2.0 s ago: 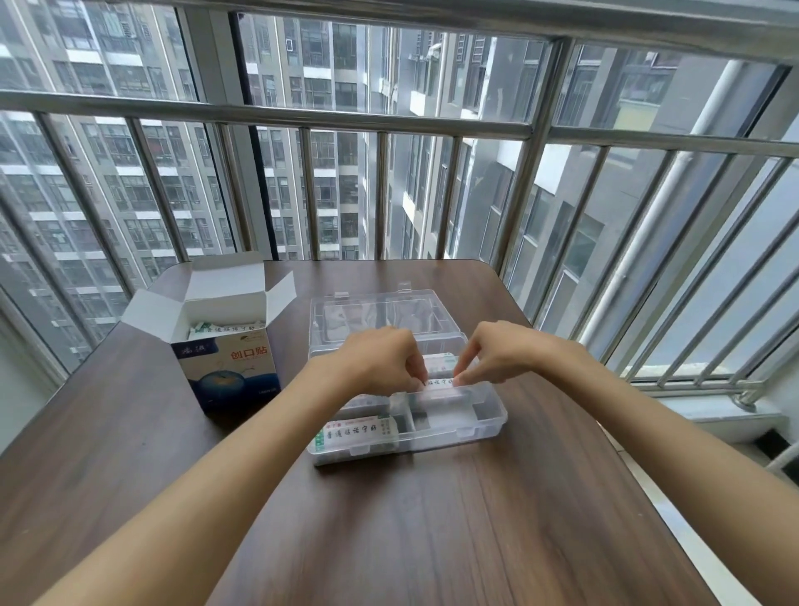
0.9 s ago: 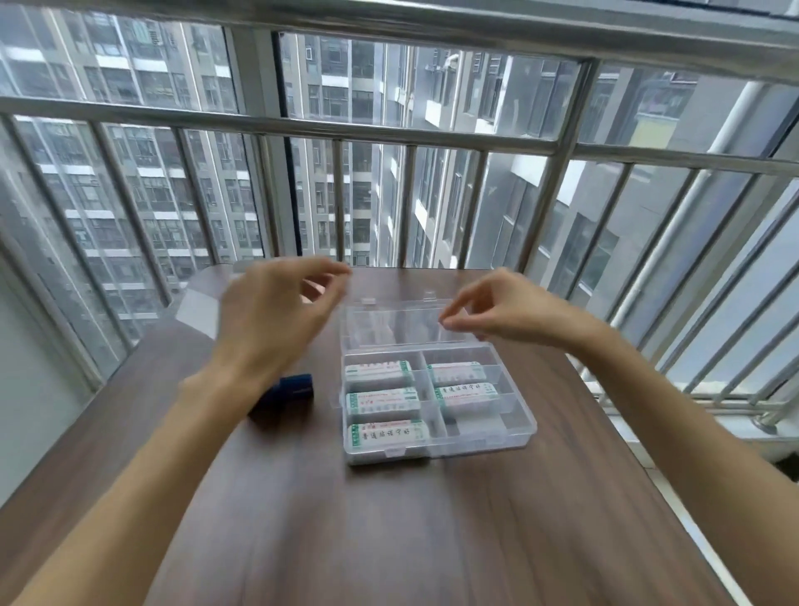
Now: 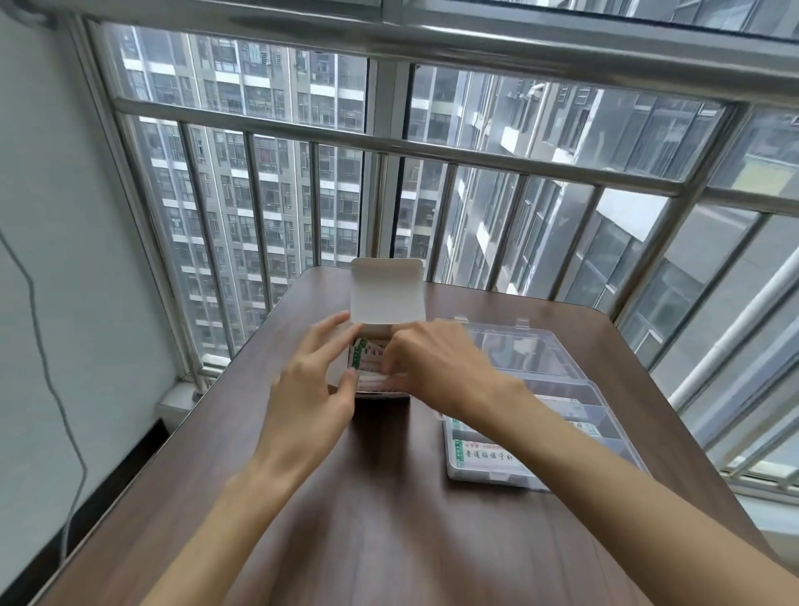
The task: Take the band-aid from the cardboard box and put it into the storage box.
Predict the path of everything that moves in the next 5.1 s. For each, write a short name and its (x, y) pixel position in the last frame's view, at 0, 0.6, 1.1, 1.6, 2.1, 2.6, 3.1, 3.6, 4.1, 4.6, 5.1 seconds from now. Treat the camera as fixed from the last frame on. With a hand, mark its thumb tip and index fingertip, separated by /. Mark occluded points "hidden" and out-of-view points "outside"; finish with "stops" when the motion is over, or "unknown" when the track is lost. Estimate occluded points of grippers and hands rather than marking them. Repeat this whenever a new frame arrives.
small stack of wrapped band-aids: (371, 355) (429, 293) (545, 373) (522, 341) (511, 333) (513, 336) (527, 349) (527, 351) (552, 347) (565, 351) (589, 351)
single wrapped band-aid: hidden hidden (580, 375) (586, 372) (569, 396) (562, 398) (561, 404) (554, 407) stops
left hand: (350, 366)/(370, 316) (356, 313)/(360, 273) (549, 370)/(565, 374) (514, 332)/(523, 333) (509, 327)/(514, 327) (509, 331)/(515, 327) (511, 353)/(527, 343) (506, 352)/(522, 345) (519, 335)/(548, 341) (529, 340)/(549, 351) (566, 353)/(574, 343)
right hand: (381, 369)/(387, 367) (429, 302)/(423, 300) (550, 384)/(534, 381) (572, 381)/(563, 366) (550, 392)/(545, 390) (548, 391)/(553, 385) (544, 399)/(548, 399) (538, 371)/(550, 391) (544, 357)/(542, 363) (559, 372)/(555, 371) (584, 332)/(539, 365)

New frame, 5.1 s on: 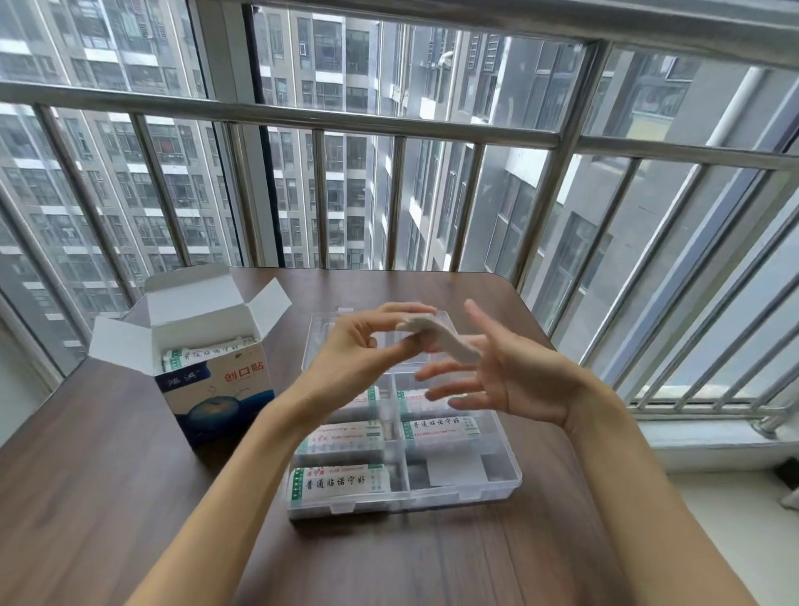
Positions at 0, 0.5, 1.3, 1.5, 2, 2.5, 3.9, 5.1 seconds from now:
small stack of wrapped band-aids: (442, 337) (436, 364) (437, 390) (435, 397) (438, 398) (434, 397) (410, 407) hidden
left hand: (433, 338)/(445, 324) (427, 357)/(435, 344) (420, 387)/(425, 385) (422, 388)/(425, 386) (421, 386)/(425, 385) (417, 387)/(422, 387) (141, 358)/(92, 311) (140, 354)/(119, 353)
right hand: (456, 309)/(418, 352) (443, 355)/(431, 345) (434, 372)/(434, 365) (440, 389)/(438, 389) (469, 382)/(478, 388) (449, 390)/(471, 391) (222, 355)/(216, 337) (194, 387)/(210, 383)

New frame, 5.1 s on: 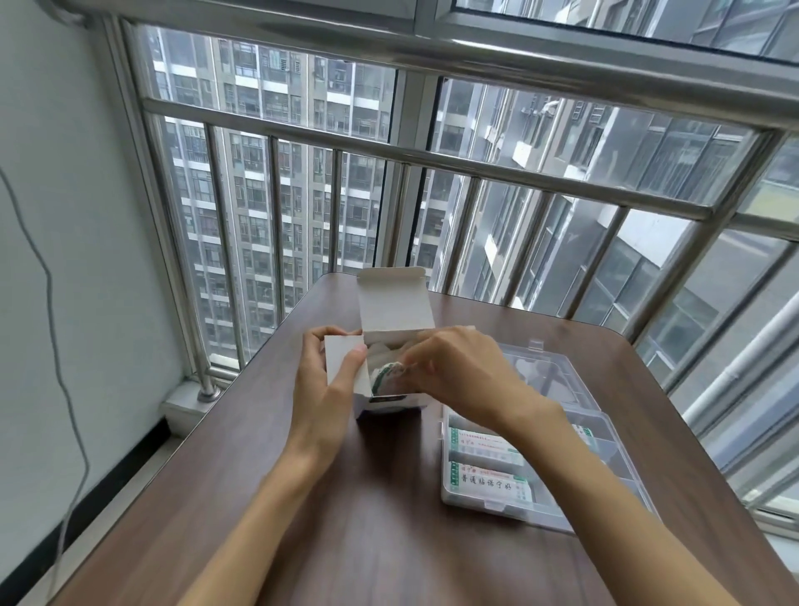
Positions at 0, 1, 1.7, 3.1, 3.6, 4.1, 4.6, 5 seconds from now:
thick bunch of green and white band-aids: (390, 375) (448, 295) (569, 392) (559, 416) (557, 422) (563, 427) (558, 428) (557, 425)
few green and white band-aids: hidden hidden hidden hidden hidden hidden (615, 427) (623, 408)
left hand: (363, 340)/(351, 336) (363, 314)/(326, 293) (567, 384)/(608, 396) (580, 420)/(578, 399) (571, 404)/(584, 403) (583, 421)/(579, 408) (586, 418)/(585, 411) (589, 411)/(587, 404)
right hand: (391, 374)/(397, 373) (458, 290)/(440, 288) (581, 385)/(581, 370) (595, 423)/(608, 393) (586, 418)/(568, 407) (594, 425)/(597, 406) (582, 423)/(583, 412) (613, 410)/(590, 408)

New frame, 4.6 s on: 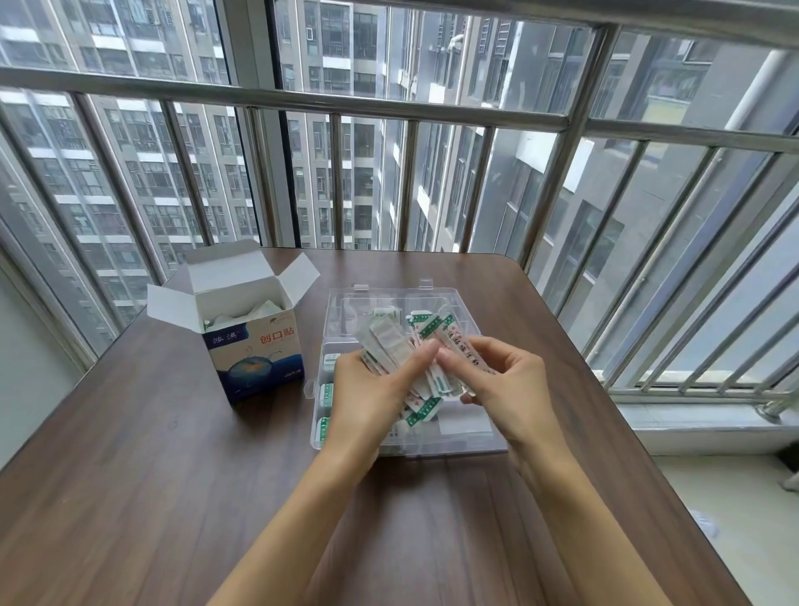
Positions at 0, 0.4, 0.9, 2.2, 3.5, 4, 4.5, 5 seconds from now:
thick bunch of green and white band-aids: (415, 360) (413, 357) (406, 357) (370, 364) (404, 370) (410, 377) (394, 366) (402, 379)
few green and white band-aids: (459, 347) (466, 327) (443, 335) (454, 429) hidden (469, 428) hidden hidden
single wrapped band-aid: hidden hidden hidden hidden (435, 376) (459, 347) (460, 419) (458, 431)
left hand: (437, 344)/(436, 338) (436, 337)/(437, 330) (423, 326)/(431, 326) (378, 315)/(393, 335) (415, 350)/(433, 334) (415, 362)/(436, 352) (403, 348)/(422, 339) (428, 362)/(434, 352)
right hand: (436, 350)/(440, 339) (465, 331)/(446, 334) (431, 342)/(412, 333) (473, 409)/(449, 420) (419, 372)/(416, 358) (476, 355)/(468, 338) (473, 418)/(470, 411) (438, 347)/(442, 341)

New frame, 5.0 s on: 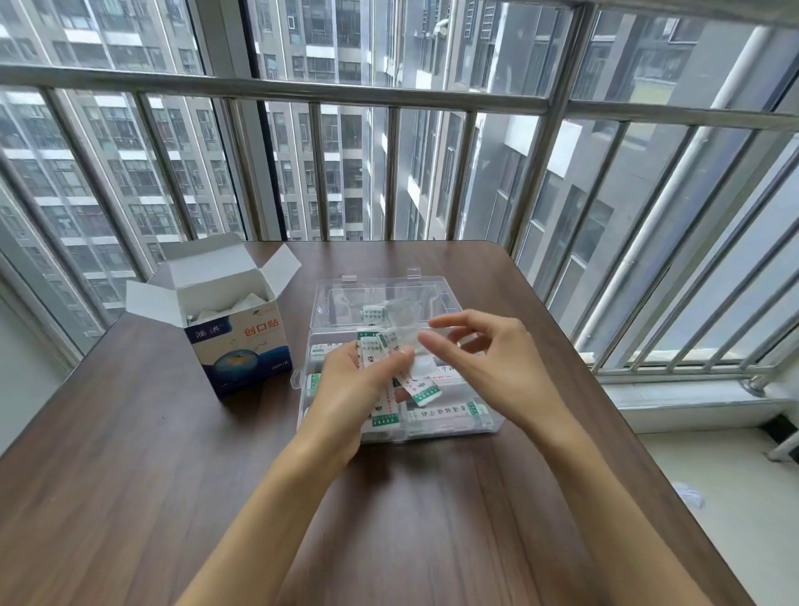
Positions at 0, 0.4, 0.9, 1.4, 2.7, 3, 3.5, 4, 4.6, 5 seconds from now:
thick bunch of green and white band-aids: (387, 365) (370, 352) (380, 341) (400, 332) (419, 332) (452, 383) (447, 398) (445, 409) (453, 407) (452, 407)
single wrapped band-aid: (407, 325) (437, 365) (441, 410) (441, 410) (441, 410) hidden hidden hidden hidden hidden
left hand: (412, 347)/(418, 338) (370, 327)/(383, 310) (370, 315)/(395, 302) (393, 319)/(392, 311) (386, 301)/(373, 291) (431, 371)/(438, 352) (418, 367)/(440, 368) (415, 386)/(435, 383) (425, 395)/(430, 390) (421, 394)/(427, 394)
right hand: (421, 332)/(425, 326) (449, 364)/(449, 364) (450, 332)/(429, 336) (410, 324)/(397, 327) (430, 349)/(415, 318) (461, 390)/(441, 371) (453, 406)/(450, 397) (443, 386)/(448, 375) (446, 407)/(443, 397) (475, 403)/(491, 393)

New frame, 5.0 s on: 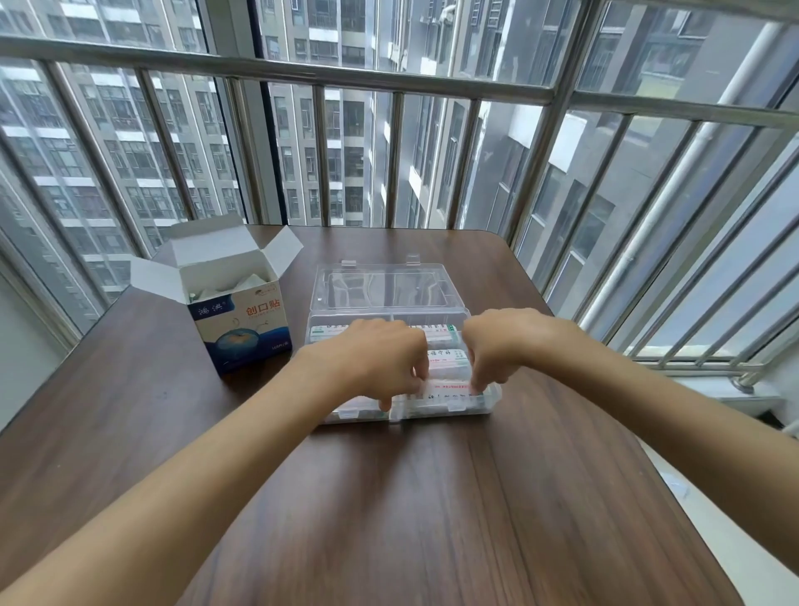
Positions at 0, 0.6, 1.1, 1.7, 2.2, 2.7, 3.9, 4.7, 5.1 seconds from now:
blue and white cardboard band-aid box: (236, 310) (236, 310) (236, 310) (236, 310) (236, 310) (236, 310) (206, 315) (211, 317) (212, 319)
thick bunch of green and white band-aids: (447, 391) (444, 394) (447, 396) (446, 394) (447, 396) (430, 397) stops
bunch of white wrapped band-aids: hidden hidden hidden hidden hidden hidden (220, 302) (203, 268) (215, 222)
left hand: (418, 376)/(423, 377) (405, 375)/(417, 384) (412, 381)/(418, 383) (416, 381)/(421, 382) (419, 377)/(427, 378) (416, 347)/(424, 354) (150, 267)/(150, 261) (149, 283)/(181, 264) (104, 261)/(120, 240)
right hand: (469, 387)/(485, 377) (481, 382)/(484, 389) (481, 376)/(486, 382) (481, 382)/(485, 387) (459, 377)/(467, 376) (448, 382)/(456, 376) (241, 282)/(212, 271) (220, 270)/(221, 270) (238, 224)/(232, 217)

